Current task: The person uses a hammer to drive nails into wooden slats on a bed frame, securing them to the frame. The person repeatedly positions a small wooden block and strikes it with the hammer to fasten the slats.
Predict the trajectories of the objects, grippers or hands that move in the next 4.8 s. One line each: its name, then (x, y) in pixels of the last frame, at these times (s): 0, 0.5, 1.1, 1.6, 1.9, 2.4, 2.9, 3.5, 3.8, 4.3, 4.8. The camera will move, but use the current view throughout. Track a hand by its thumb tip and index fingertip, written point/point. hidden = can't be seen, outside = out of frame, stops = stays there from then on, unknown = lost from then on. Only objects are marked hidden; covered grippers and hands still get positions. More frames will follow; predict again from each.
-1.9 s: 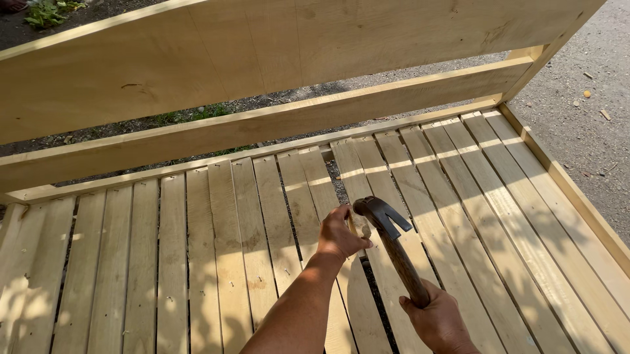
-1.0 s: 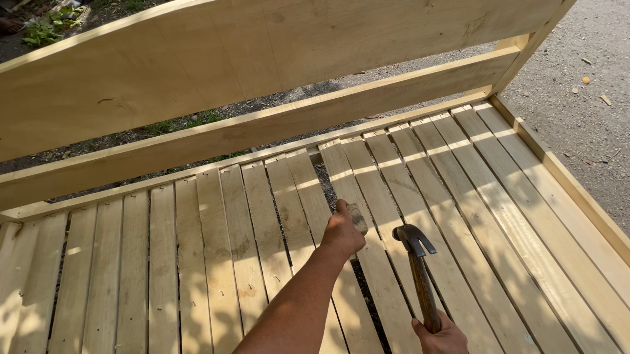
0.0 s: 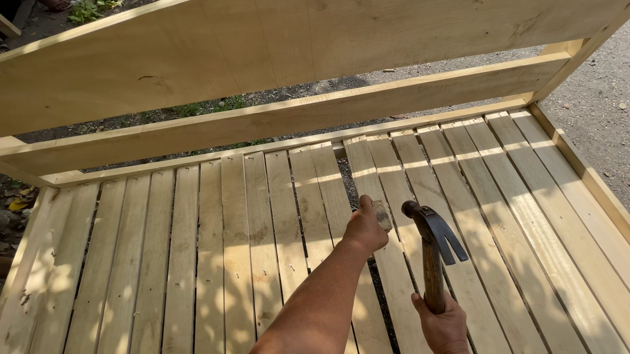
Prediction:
claw hammer with wooden handle: (431, 252) (444, 256) (408, 275) (407, 258) (407, 255) (405, 251) (402, 242) (393, 234) (387, 236) (376, 229) (374, 237)
small wooden block: (381, 216) (378, 217) (377, 216) (388, 240) (378, 224) (389, 232) (396, 251) (344, 252) (330, 248) (341, 230) (341, 193)
left hand: (384, 233)/(366, 204) (382, 236)/(364, 205) (383, 239)/(362, 200) (398, 263)/(382, 222) (395, 250)/(377, 216) (377, 207)/(365, 224) (390, 226)/(396, 235) (355, 229)/(353, 243) (338, 228)/(339, 243) (338, 199)/(348, 209) (355, 216)/(334, 180)
right hand: (414, 297)/(423, 302) (418, 292)/(430, 294) (414, 322)/(421, 320) (405, 308)/(412, 307) (410, 309)/(415, 308) (417, 286)/(418, 288) (421, 278)/(419, 282) (415, 275)/(416, 276) (411, 274)/(413, 274) (384, 278)/(391, 277) (382, 280)/(389, 279)

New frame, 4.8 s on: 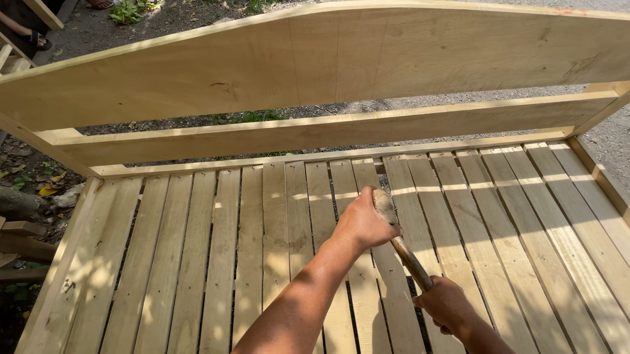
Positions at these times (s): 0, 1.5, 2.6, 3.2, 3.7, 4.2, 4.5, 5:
claw hammer with wooden handle: (407, 256) (407, 233) (426, 259) (420, 195) (394, 253) (397, 261) (416, 196) (410, 230)
small wooden block: (384, 208) (376, 215) (377, 201) (373, 209) (380, 221) (383, 228) stops
left hand: (398, 233)/(376, 195) (393, 236)/(380, 198) (389, 220)/(369, 193) (387, 232)/(369, 198) (393, 244)/(375, 208) (396, 253)/(375, 217) stops
right hand: (414, 299)/(421, 299) (409, 286)/(420, 295) (423, 308)/(433, 314) (409, 247)/(420, 250) (398, 291)/(399, 291) (395, 303)/(407, 303) (406, 256)/(417, 264) (418, 293)/(427, 293)

